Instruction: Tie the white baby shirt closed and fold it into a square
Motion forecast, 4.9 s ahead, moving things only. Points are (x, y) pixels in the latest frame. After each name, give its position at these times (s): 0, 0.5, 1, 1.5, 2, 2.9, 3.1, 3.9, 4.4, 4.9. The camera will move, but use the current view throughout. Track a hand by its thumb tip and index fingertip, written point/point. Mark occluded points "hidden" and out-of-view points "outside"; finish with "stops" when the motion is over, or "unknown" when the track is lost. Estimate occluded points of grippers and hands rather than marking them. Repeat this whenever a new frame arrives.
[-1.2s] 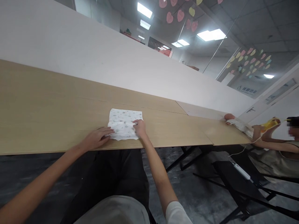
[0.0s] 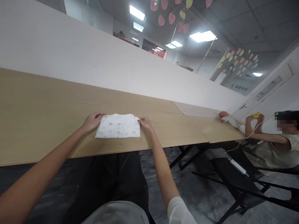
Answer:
left hand: (103, 115)/(106, 116) (107, 121)/(104, 121) stops

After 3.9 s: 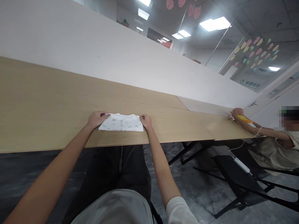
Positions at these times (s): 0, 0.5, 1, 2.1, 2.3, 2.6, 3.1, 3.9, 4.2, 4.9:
white patterned baby shirt: (122, 123) (122, 122) (122, 122) (122, 122) (122, 123) (122, 124) (122, 123) (124, 99) (126, 115) (121, 128)
left hand: (110, 115)/(108, 115) (110, 115)/(108, 115) (109, 115)/(108, 115) (109, 114)/(108, 115) (110, 114)/(108, 115) (110, 115)/(110, 115) (110, 115)/(109, 115) (103, 81)/(99, 77) (110, 89)/(103, 85) (91, 110)/(85, 109)

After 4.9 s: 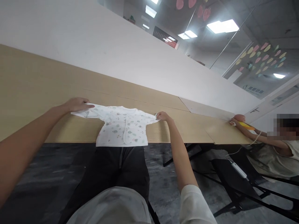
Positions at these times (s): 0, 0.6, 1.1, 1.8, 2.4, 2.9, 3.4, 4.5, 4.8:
right hand: (158, 118)/(157, 119) (159, 118)/(158, 116) (165, 119)/(163, 116) (133, 111)/(132, 111) (134, 113)/(131, 113) (133, 113)/(131, 111) (134, 112)/(133, 111) (132, 118)/(132, 115) (136, 117)/(135, 114)

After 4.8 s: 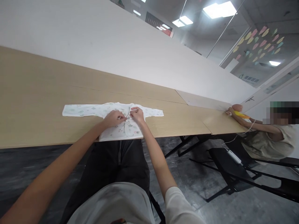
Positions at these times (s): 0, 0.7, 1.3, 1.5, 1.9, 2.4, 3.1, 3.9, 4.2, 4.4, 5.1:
left hand: (127, 118)/(124, 122) (125, 122)/(125, 124) (126, 118)/(127, 120) (125, 116)/(126, 119) (124, 117)/(126, 119) (124, 111)/(127, 111) (125, 108)/(126, 108) (126, 107)/(125, 108) (124, 108)/(125, 108) (123, 108)/(125, 109) (124, 114)/(126, 114)
right hand: (132, 113)/(131, 109) (128, 124)/(129, 121) (127, 124)/(126, 119) (133, 124)/(130, 119) (127, 121)/(125, 118) (126, 113)/(127, 109) (129, 109)/(127, 106) (128, 109)/(128, 105) (128, 109)/(128, 106) (129, 109)/(129, 106) (126, 115)/(125, 111)

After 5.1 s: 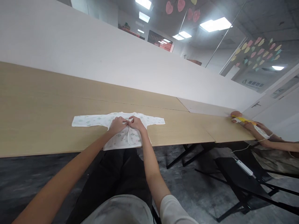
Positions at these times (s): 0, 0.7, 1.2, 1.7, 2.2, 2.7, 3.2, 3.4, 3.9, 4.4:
left hand: (127, 123)/(129, 123) (128, 125)/(129, 124) (128, 124)/(129, 123) (129, 122)/(130, 122) (128, 123)/(129, 119) (127, 124)/(129, 122) (129, 131)/(131, 131) stops
right hand: (129, 124)/(128, 120) (132, 125)/(130, 120) (132, 124)/(130, 120) (130, 124)/(128, 120) (130, 125)/(129, 120) (131, 124)/(129, 124) (130, 131)/(131, 125) (132, 131)/(133, 124) (134, 131)/(131, 125) (130, 132)/(130, 127)

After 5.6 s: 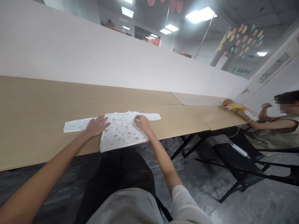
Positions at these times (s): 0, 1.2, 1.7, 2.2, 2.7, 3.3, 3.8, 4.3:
white patterned baby shirt: (122, 129) (119, 119) (121, 128) stops
left hand: (109, 124)/(108, 120) (85, 121)/(81, 121) (69, 139)/(73, 133) unknown
right hand: (135, 121)/(134, 120) (151, 114)/(151, 114) (163, 124)/(160, 123) (165, 120)/(164, 122) (164, 122)/(164, 122) (125, 120)/(122, 115) (117, 132)/(113, 126) (121, 136)/(119, 133)

